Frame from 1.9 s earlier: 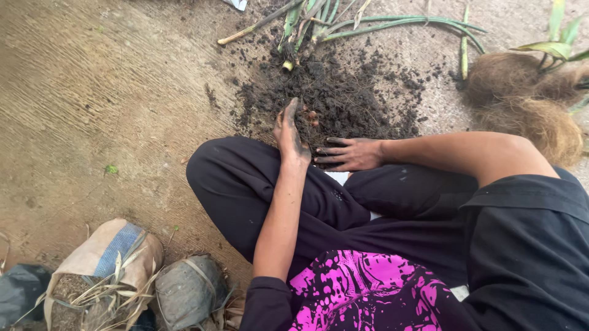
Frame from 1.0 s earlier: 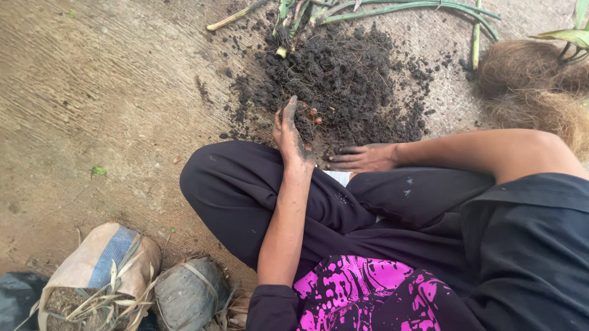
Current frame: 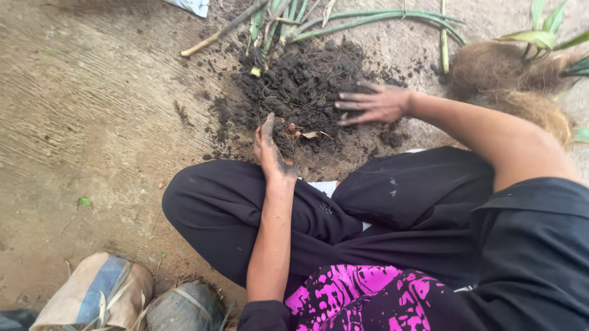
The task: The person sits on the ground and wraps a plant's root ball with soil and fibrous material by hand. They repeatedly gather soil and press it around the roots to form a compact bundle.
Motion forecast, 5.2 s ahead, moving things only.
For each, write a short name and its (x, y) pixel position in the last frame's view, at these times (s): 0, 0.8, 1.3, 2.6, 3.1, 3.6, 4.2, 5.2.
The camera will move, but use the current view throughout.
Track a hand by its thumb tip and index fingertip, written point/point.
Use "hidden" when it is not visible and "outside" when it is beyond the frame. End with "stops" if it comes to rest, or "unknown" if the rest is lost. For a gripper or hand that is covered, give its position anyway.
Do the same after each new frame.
ball of dark soil: (284, 141) (285, 134) (282, 133) (335, 102) (338, 105) (336, 108) (345, 110) (335, 118)
left hand: (267, 120)/(272, 113) (267, 114)/(270, 106) (264, 110)/(276, 111) (319, 97)/(319, 75) (318, 93)/(326, 67) (316, 89)/(328, 81) (362, 113)/(356, 79) (336, 106)/(316, 76)
right hand: (367, 120)/(339, 122) (305, 98)/(323, 51) (330, 77)/(335, 66) (384, 83)/(366, 54) (359, 64)/(345, 80) (372, 75)/(343, 69) (366, 77)/(343, 82) (352, 78)/(343, 99)

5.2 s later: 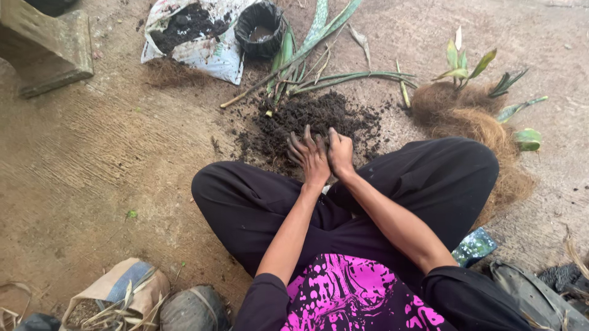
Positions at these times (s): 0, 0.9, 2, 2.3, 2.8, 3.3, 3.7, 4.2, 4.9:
ball of dark soil: (322, 154) (322, 151) (307, 147) (308, 142) (296, 143) (301, 140) (313, 134) (294, 130) (277, 137)
mottled snake plant leaf cutting: (318, 22) (318, 22) (318, 22) (318, 22) (318, 22) (318, 22) (318, 22) (318, 22) (289, 53)
left hand: (319, 139)/(307, 127) (311, 138)/(321, 138) (294, 131)/(302, 135) (282, 126)/(303, 128) (269, 116)/(301, 98) (280, 126)/(308, 117) (296, 124)/(310, 127) (291, 124)/(292, 124) (262, 132)/(268, 129)
right hand: (331, 129)/(328, 145) (333, 121)/(319, 125) (339, 114)/(328, 113) (329, 121)/(331, 107) (330, 114)/(335, 77) (289, 106)/(296, 110) (307, 98)/(314, 124) (304, 70)/(306, 82) (274, 80)/(276, 94)

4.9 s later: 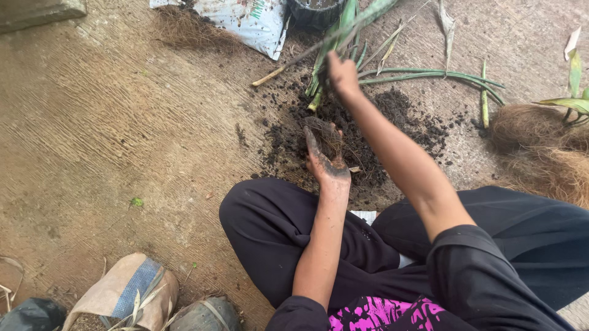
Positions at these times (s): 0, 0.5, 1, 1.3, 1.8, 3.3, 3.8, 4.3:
ball of dark soil: (325, 140) (317, 140) (386, 148) (392, 151) (375, 148) (334, 156) (361, 145) (372, 160)
mottled snake plant leaf cutting: (361, 20) (396, 24) (449, 30) (430, 50) (448, 44) (395, 53) (409, 58) (428, 65)
left hand: (308, 133)/(314, 125) (292, 143)/(303, 127) (361, 134)/(390, 132) (372, 135)/(396, 136) (351, 133)/(372, 131) (312, 152)/(326, 140) (328, 137)/(356, 126) (364, 137)/(376, 134)
right hand: (327, 52)/(324, 69) outside (433, 96)/(421, 106) (419, 120)/(412, 129) (423, 106)/(415, 125) (361, 89)/(393, 76) (356, 124)/(373, 100) (371, 161)/(384, 144)

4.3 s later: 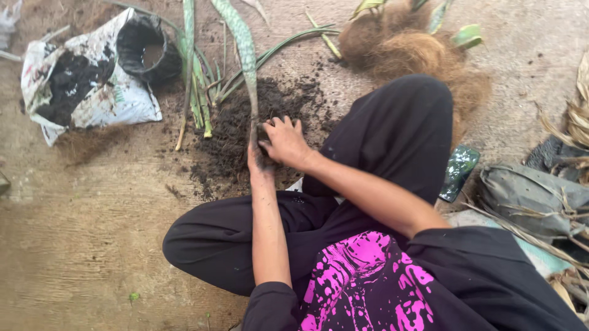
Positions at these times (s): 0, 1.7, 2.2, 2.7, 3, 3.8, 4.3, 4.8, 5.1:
ball of dark soil: (269, 141) (264, 152) (261, 151) (266, 149) (269, 149) (272, 142) stops
mottled snake plant leaf cutting: (244, 48) (246, 84) (242, 83) (244, 75) (242, 69) (229, 56) stops
fiber-wrapped ball with broad-leaved plant: (364, 40) hidden hidden hidden (280, 7) stops
left hand: (252, 128)/(262, 120) (249, 141)/(252, 138) (247, 141)/(251, 138) (253, 139)/(256, 135) (251, 138)/(256, 134) (256, 129)/(259, 126) (258, 133)/(259, 129) (255, 133)/(255, 128) (260, 133)/(256, 129)

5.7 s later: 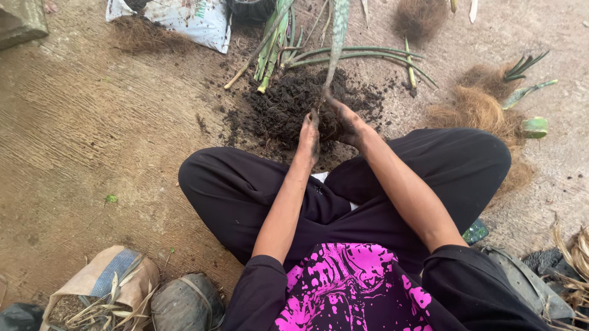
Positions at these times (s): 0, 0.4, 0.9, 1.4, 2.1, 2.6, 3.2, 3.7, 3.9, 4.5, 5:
ball of dark soil: (329, 124) (333, 130) (325, 130) (319, 127) (329, 130) (322, 129) (317, 131) (320, 123) (314, 129) (309, 127) (311, 133)
mottled snake plant leaf cutting: (339, 32) (350, 41) (350, 41) (308, 39) (311, 37) (304, 44) (288, 44) (283, 41) (289, 40) stops
left hand: (312, 111)/(313, 112) (326, 117)/(305, 106) (311, 109)/(307, 103) (308, 113)/(321, 106) (300, 110)/(335, 116) (314, 111)/(331, 106) (304, 117)/(319, 112) (296, 110)/(319, 105) (288, 114)/(316, 102) (285, 113)/(311, 105) (288, 109)/(310, 107)
right hand: (328, 94)/(323, 103) (327, 112)/(317, 114) (320, 112)/(317, 122) (308, 119)/(322, 102) (316, 116)/(322, 117) (319, 116)/(319, 116) (301, 124)/(302, 124) (336, 103)/(323, 108) (323, 114)/(316, 107) (308, 127)/(305, 114) (299, 130)/(294, 123)

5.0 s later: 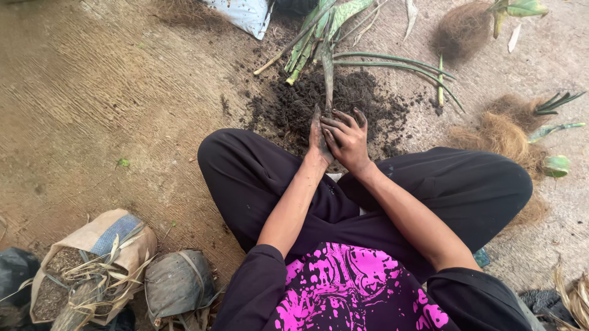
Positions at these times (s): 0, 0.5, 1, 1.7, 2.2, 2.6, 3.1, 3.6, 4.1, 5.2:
mottled snake plant leaf cutting: (329, 39) (344, 50) (389, 54) (406, 58) (388, 58) (372, 48) (371, 53) (370, 49) (396, 65) (349, 43)
left hand: (314, 110)/(337, 112) (331, 111)/(341, 109) (320, 110)/(330, 103) (328, 113)/(327, 114) (320, 115)/(347, 119) (324, 111)/(354, 114) (325, 123)/(338, 121) (328, 121)/(341, 121) (322, 121)/(317, 116) (319, 116)/(333, 114)
right hand: (325, 131)/(322, 123) (361, 107)/(351, 107) (349, 115)/(335, 122) (338, 123)/(341, 133) (337, 123)/(352, 102) (332, 135)/(329, 128) (332, 138)/(325, 135) (344, 129)/(337, 116) (337, 128)/(330, 131) (316, 143)/(317, 120)

